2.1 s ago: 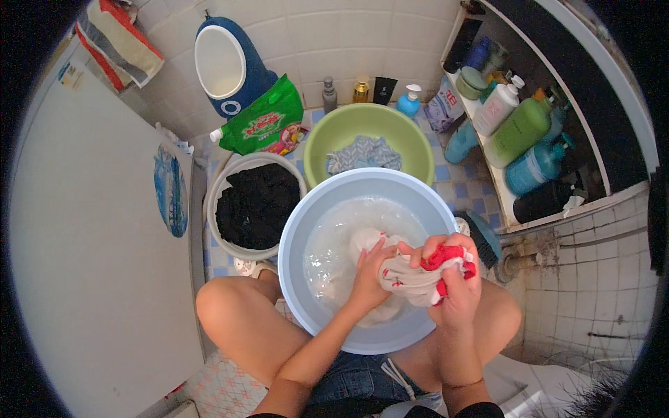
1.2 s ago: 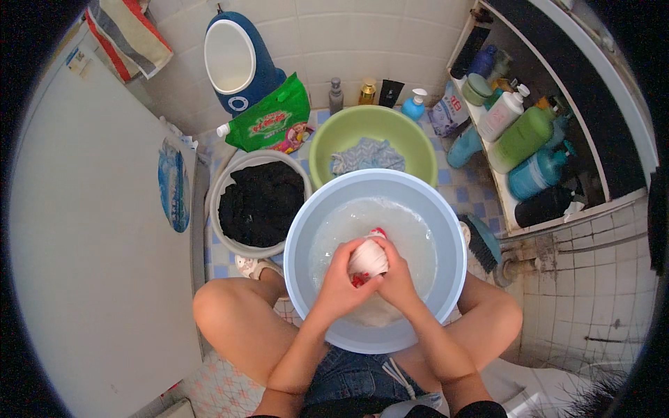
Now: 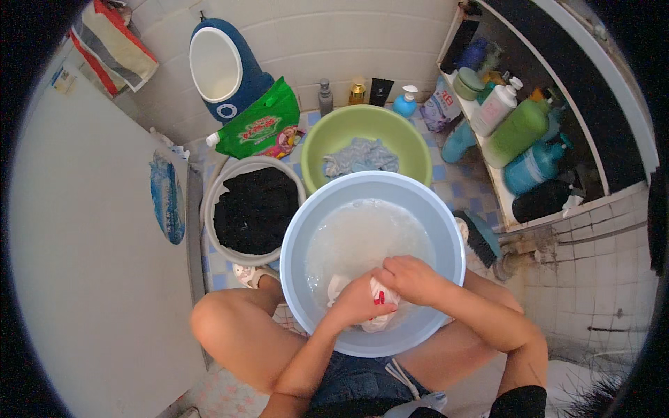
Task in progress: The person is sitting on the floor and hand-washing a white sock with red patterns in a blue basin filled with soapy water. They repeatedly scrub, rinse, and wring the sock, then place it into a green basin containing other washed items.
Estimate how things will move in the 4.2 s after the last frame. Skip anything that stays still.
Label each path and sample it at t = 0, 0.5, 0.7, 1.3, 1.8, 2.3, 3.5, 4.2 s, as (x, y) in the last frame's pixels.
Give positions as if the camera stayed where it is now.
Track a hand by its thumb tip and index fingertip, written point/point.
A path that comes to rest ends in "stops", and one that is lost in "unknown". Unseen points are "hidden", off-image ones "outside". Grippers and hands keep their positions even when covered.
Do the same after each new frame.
white garment with red cherry pattern and trim: (380, 301) (380, 291) (377, 280) (342, 258) (348, 263) (323, 271) (355, 269) (375, 286)
left hand: (394, 309)/(386, 279) (391, 298)/(384, 279) (383, 288)/(373, 271) (359, 268)/(352, 248) (362, 275)/(355, 253) (320, 260)/(327, 259) (365, 280)/(360, 260) (391, 303)/(383, 276)
right hand: (390, 283)/(381, 275) (397, 289)/(396, 283) (388, 279)/(380, 260) (349, 288)/(355, 257) (352, 303)/(354, 271) (345, 290)/(363, 255) (363, 277)/(381, 241) (370, 267)/(377, 257)

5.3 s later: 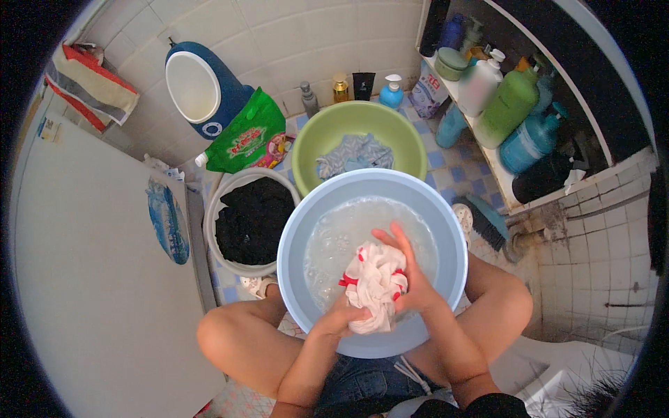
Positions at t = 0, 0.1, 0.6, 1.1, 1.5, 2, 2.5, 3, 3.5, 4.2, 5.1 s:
white garment with red cherry pattern and trim: (374, 284) (374, 285) (375, 281) (371, 278) (373, 270) (370, 231) (362, 218) (353, 129) stops
small plain cream cloth: hidden hidden hidden hidden hidden (370, 288) (370, 288) (370, 288) (370, 288) (374, 285) (383, 263)
left hand: (369, 313)/(376, 271) (369, 310)/(383, 276) (396, 307)/(385, 275) (403, 296)/(387, 270) (400, 287)/(376, 262) (349, 248)/(345, 233) (321, 203)/(324, 196) (314, 136)/(315, 141) (313, 192)/(328, 187) (359, 279)/(346, 264) (362, 273)/(364, 269)
right hand: (386, 300)/(395, 226) (380, 300)/(386, 241) (366, 275)/(376, 270) (366, 271)/(374, 267) (368, 265)/(375, 258) (391, 231)/(391, 212) (381, 200)/(382, 187) (398, 117)/(400, 114) (398, 179)/(394, 169) (383, 274)/(385, 259) (416, 232)/(414, 228)

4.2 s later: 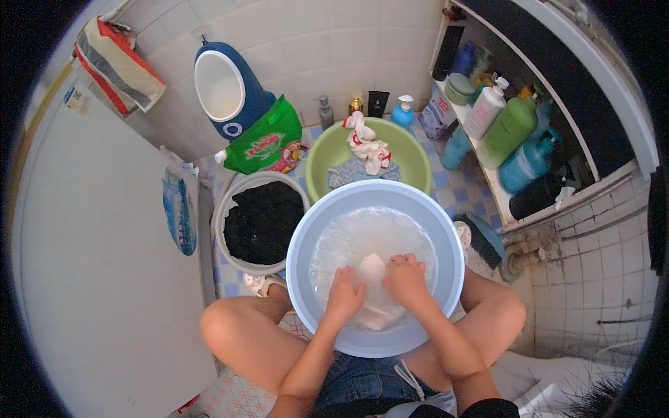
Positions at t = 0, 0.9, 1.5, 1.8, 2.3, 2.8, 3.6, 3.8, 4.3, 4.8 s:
small plain cream cloth: (376, 287) (389, 262) (359, 261) (363, 269) (363, 277) (369, 273) (378, 268) (372, 262) (380, 265) (393, 257)
left hand: (362, 283)/(350, 269) (366, 275)/(368, 272) (346, 258)/(350, 254) (357, 270)/(367, 262) (364, 275)/(377, 269) (363, 273)/(369, 262) (365, 270)/(376, 264) (355, 261)/(365, 259) (390, 290)/(382, 270) (381, 276)/(374, 274)
right hand: (385, 279)/(388, 266) (420, 237)/(418, 234) (371, 274)/(372, 268) (362, 274)/(364, 249) (363, 276)/(361, 254) (366, 269)/(362, 250) (392, 241)/(384, 229) (388, 246)/(378, 242) (388, 259)/(382, 248) (422, 228)/(417, 228)

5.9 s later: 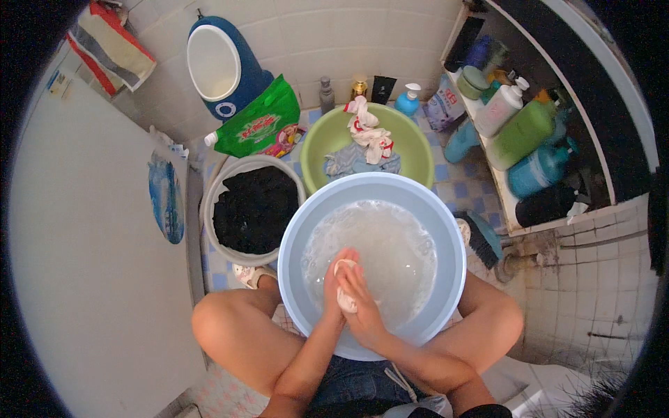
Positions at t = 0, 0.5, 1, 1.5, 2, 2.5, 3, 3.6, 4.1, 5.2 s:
small plain cream cloth: (345, 286) (345, 286) (347, 283) (344, 283) (347, 280) (353, 286) (354, 274) (362, 263) (370, 255) (358, 271)
left hand: (352, 266)/(353, 252) (343, 261)/(346, 248) (340, 261)/(346, 250) (337, 260)/(343, 246) (341, 260)/(349, 248) (350, 266)/(359, 254) (350, 267)/(358, 256) (356, 282)/(348, 264) (359, 260)/(361, 258) (348, 266)/(359, 258)
right hand: (350, 293)/(352, 264) (344, 295)/(346, 268) (343, 297)/(344, 271) (340, 297)/(337, 271) (345, 293)/(342, 268) (349, 284)/(346, 262) (354, 279)/(348, 259) (386, 266)/(385, 253) (387, 253)/(383, 249) (358, 273)/(358, 251)

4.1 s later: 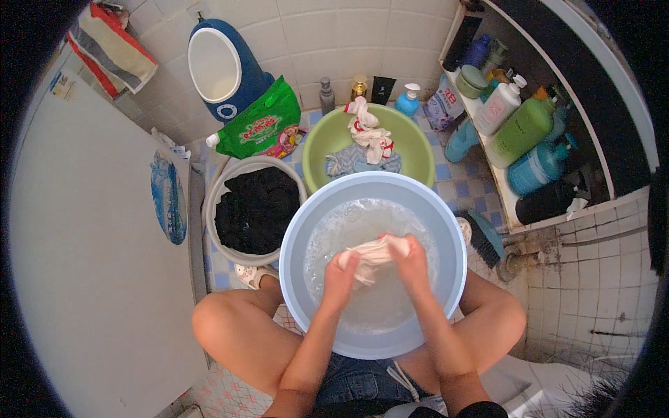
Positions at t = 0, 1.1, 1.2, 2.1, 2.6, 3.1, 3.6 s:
small plain cream cloth: (371, 254) (359, 270) (372, 270) (396, 270) (348, 273) (348, 270) (362, 282)
left hand: (361, 259)/(363, 257) (350, 265)/(360, 258) (356, 269)/(366, 261) (395, 295)/(389, 280) (351, 260)/(354, 251) (351, 265)/(358, 254) (353, 267)/(362, 257)
right hand: (388, 252)/(384, 248) (360, 272)/(360, 250) (372, 256)/(375, 237) (425, 234)/(407, 241) (351, 283)/(358, 278) (358, 275)/(356, 253) (365, 265)/(365, 242)

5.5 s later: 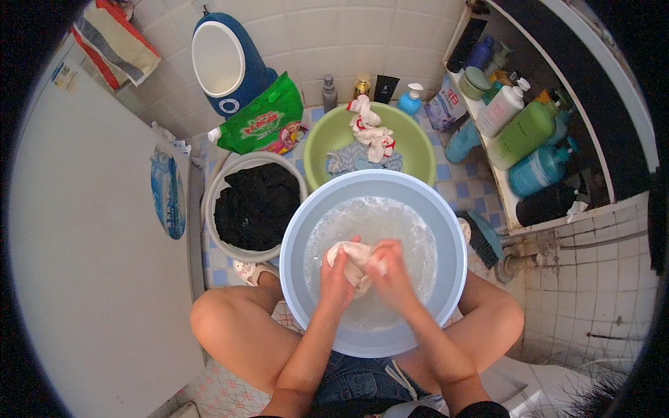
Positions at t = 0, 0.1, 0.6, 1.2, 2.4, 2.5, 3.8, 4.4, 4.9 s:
small plain cream cloth: (354, 261) (353, 265) (349, 263) (347, 259) (365, 262) (350, 259) (375, 267) (361, 265) (349, 282)
left hand: (345, 250)/(349, 241) (345, 255)/(355, 244) (354, 265)/(357, 254) (349, 261)/(354, 250) (359, 268)/(368, 259) (350, 263)/(357, 253) (362, 266)/(358, 247) (353, 267)/(349, 254) (348, 253)/(356, 242)
right hand: (367, 269)/(372, 263) (347, 289)/(354, 283) (359, 269)/(358, 245) (358, 274)/(356, 252) (374, 261)/(375, 238) (360, 276)/(359, 250) (393, 243)/(388, 249) (380, 279)/(379, 267) (341, 296)/(337, 280)

